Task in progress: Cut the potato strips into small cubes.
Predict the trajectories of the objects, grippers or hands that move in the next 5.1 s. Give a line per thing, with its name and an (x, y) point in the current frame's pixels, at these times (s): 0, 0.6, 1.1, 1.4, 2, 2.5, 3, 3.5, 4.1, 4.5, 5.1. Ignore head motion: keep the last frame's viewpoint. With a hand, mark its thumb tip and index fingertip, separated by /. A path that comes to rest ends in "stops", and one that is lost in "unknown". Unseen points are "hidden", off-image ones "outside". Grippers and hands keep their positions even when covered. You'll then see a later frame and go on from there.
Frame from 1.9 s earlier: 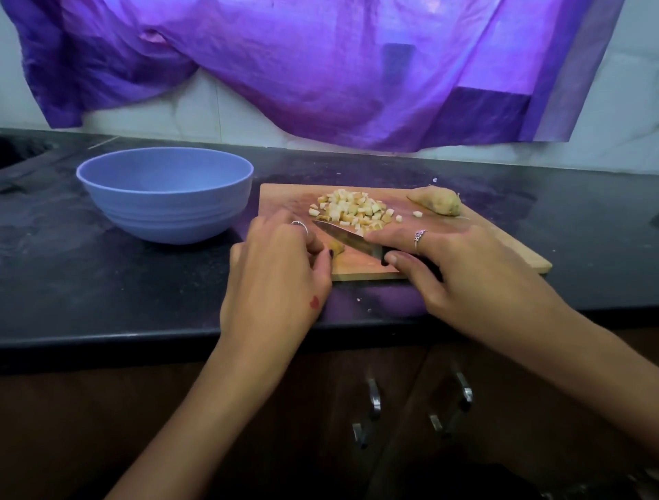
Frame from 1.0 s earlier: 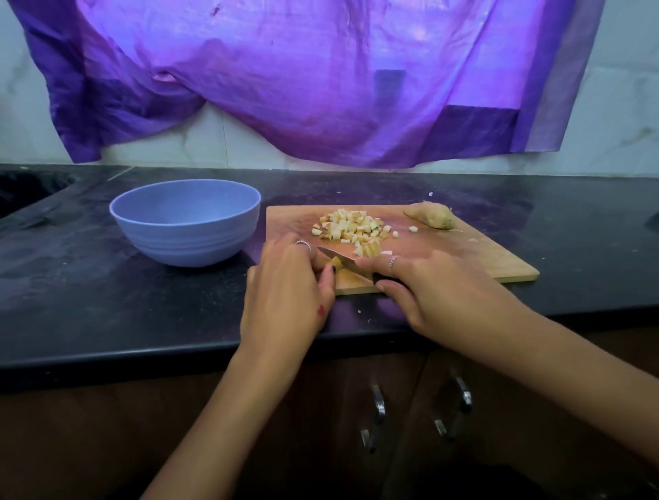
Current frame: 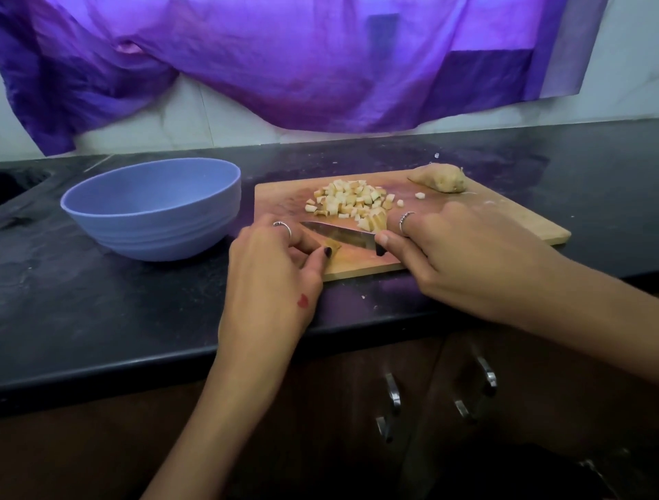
black-handled knife: (360, 239) (383, 248) (357, 243) (341, 241) (361, 240) (328, 240) (361, 252) (362, 252) (356, 246) (340, 246) (361, 246)
left hand: (330, 242)/(327, 251) (329, 240)/(324, 256) (328, 241)/(329, 255) (331, 241)/(330, 252) (328, 240)/(320, 251) (321, 243)/(320, 252) (323, 242)/(320, 257) (318, 243)/(322, 256) (320, 240)/(322, 256) (318, 242)/(317, 254) (316, 242)/(317, 261)
right hand: (377, 228)/(398, 253) (391, 238)/(429, 256) (368, 232)/(403, 261) (344, 235)/(379, 257) (370, 233)/(400, 251) (329, 232)/(346, 236) (362, 249)/(381, 254) (366, 246)/(380, 257) (362, 244)/(375, 262) (336, 246)/(357, 259) (366, 245)/(392, 258)

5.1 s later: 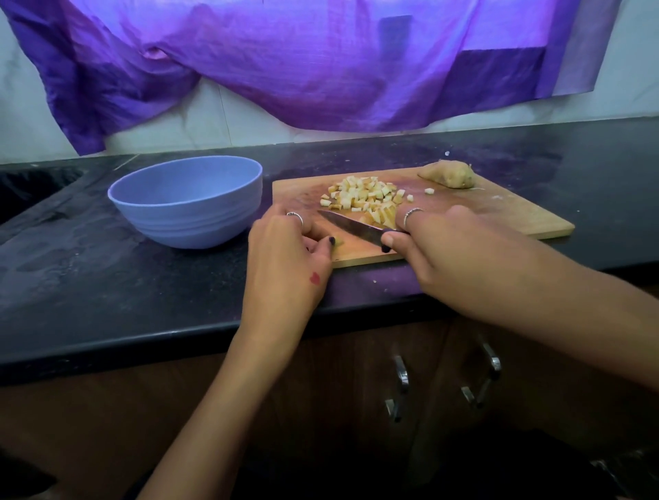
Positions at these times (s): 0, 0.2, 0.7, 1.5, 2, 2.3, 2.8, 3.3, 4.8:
black-handled knife: (373, 234) (368, 241) (363, 236) (390, 227) (418, 220) (396, 180) (432, 200) (435, 181) (517, 146)
bunch of potato strips: (337, 242) (335, 242) (338, 241) (349, 230) hidden hidden hidden hidden hidden
pile of potato cubes: (364, 196) (364, 196) (364, 196) (364, 196) (364, 196) (361, 189) (367, 183) (361, 180) hidden
left hand: (331, 232)/(332, 248) (330, 230)/(333, 242) (326, 231)/(330, 237) (339, 220)/(329, 221) (333, 168)/(340, 180) (314, 164)/(325, 164) (312, 166)/(324, 159) (303, 172)/(318, 154) (474, 172)/(445, 141)
right hand: (377, 232)/(401, 245) (371, 238)/(397, 252) (362, 244)/(385, 242) (395, 227)/(407, 229) (444, 210)/(436, 216) (410, 173)/(401, 173) (446, 193)/(439, 195) (452, 177)/(442, 178) (528, 154)/(524, 163)

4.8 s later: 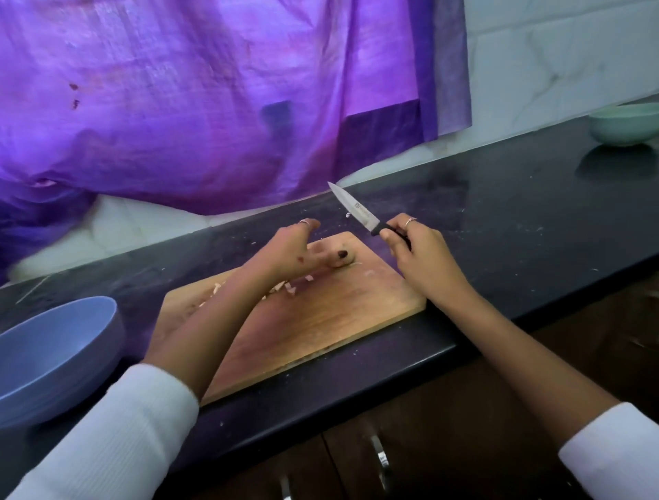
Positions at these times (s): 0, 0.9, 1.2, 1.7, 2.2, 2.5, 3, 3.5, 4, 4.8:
black-handled knife: (373, 224) (370, 231) (368, 231) (371, 230) (333, 276) (332, 268) (352, 257) (361, 254) (329, 292) (310, 293)
large unpeeled potato piece: (335, 250) (327, 259) (316, 238) (318, 257) (282, 310) (253, 353) (264, 331) (290, 325) (308, 320) (311, 318)
left hand: (343, 253)/(320, 222) (346, 271)/(329, 249) (336, 234)/(327, 240) (332, 263)/(331, 254) (205, 347)/(234, 316) (272, 374)/(251, 338) (273, 338)/(242, 294) (304, 332)/(277, 301) (325, 330)/(305, 293) (324, 328)/(301, 294)
right hand: (383, 231)/(384, 237) (380, 234)/(384, 238) (377, 236)/(383, 241) (381, 236)/(385, 242) (349, 273)/(338, 266) (343, 261)/(334, 257) (364, 248)/(364, 249) (365, 252)/(373, 266) (332, 288)/(309, 274) (306, 279)/(303, 277)

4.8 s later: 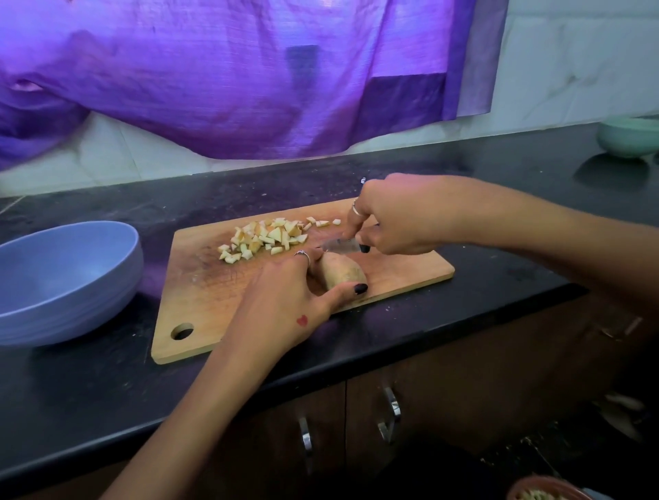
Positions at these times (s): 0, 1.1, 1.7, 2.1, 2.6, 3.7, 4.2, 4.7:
black-handled knife: (352, 245) (353, 259) (370, 267) (375, 270) (366, 274) (364, 260) (360, 255) (338, 251)
left hand: (365, 281)/(335, 248) (358, 277)/(330, 253) (359, 275)/(329, 250) (365, 276)/(331, 245) (356, 274)/(324, 243) (353, 277)/(324, 245) (352, 273)/(320, 246) (346, 274)/(318, 258)
right hand: (354, 230)/(344, 229) (358, 259)/(353, 258) (377, 262)/(367, 259) (384, 253)/(409, 279) (370, 279)/(378, 291) (375, 250)/(405, 284) (372, 243)/(388, 266) (344, 238)/(364, 258)

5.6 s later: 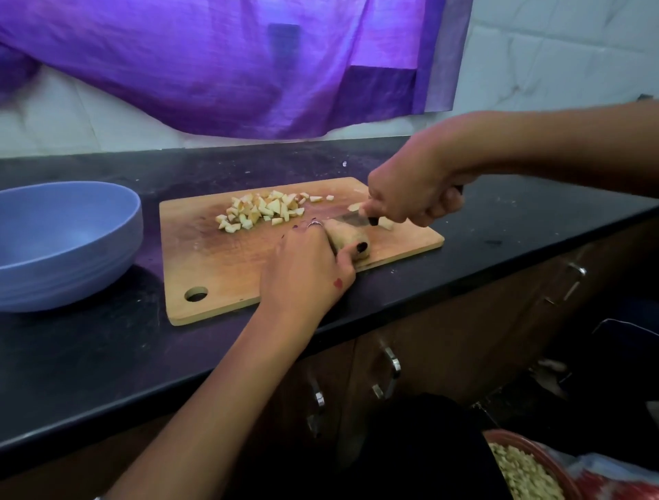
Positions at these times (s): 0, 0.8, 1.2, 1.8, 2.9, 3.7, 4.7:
black-handled knife: (362, 218) (372, 236) (374, 239) (378, 245) (398, 246) (369, 265) (371, 231)
large unpeeled potato piece: (346, 236) (344, 236) (345, 235) (344, 234) (327, 236) (307, 238) (322, 237)
potato slice: hidden hidden hidden (375, 225) (376, 202) stops
left hand: (356, 237)/(325, 237) (354, 236)/(322, 232) (355, 236)/(323, 234) (365, 241)/(329, 215) (363, 247)/(324, 211) (330, 240)/(299, 213) (352, 250)/(307, 199)
right hand: (375, 205)/(391, 222) (386, 228)/(393, 238) (384, 233)/(395, 253) (389, 254)/(395, 257) (400, 244)/(418, 264) (368, 252)/(386, 288) (379, 223)/(354, 226)

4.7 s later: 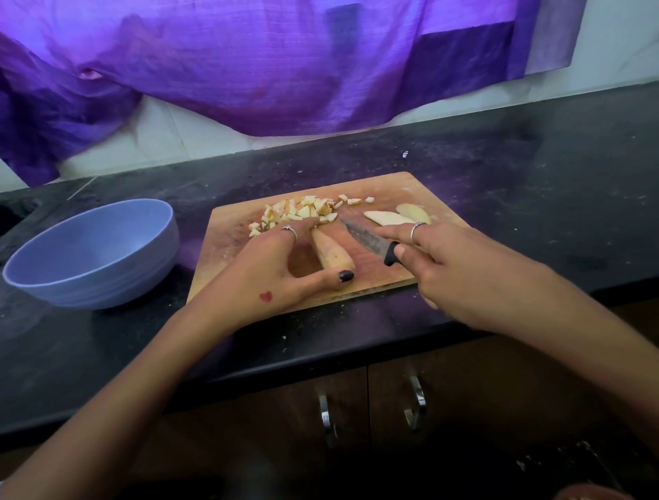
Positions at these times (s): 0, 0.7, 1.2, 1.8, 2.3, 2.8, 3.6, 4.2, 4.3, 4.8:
black-handled knife: (387, 248) (357, 244) (360, 242) (341, 245) (353, 250) (352, 262) (357, 264) (394, 257) (396, 261) (428, 224)
potato slice: hidden hidden hidden hidden hidden hidden hidden (363, 230) (367, 234) (385, 243)
right hand: (393, 241)/(371, 241) (369, 241)/(348, 244) (367, 226)/(341, 226) (339, 241)/(341, 252) (356, 231)/(363, 250) (367, 267)/(365, 280) (398, 290)/(359, 252) (402, 243)/(378, 231) (404, 249)/(383, 234) (436, 213)/(416, 227)

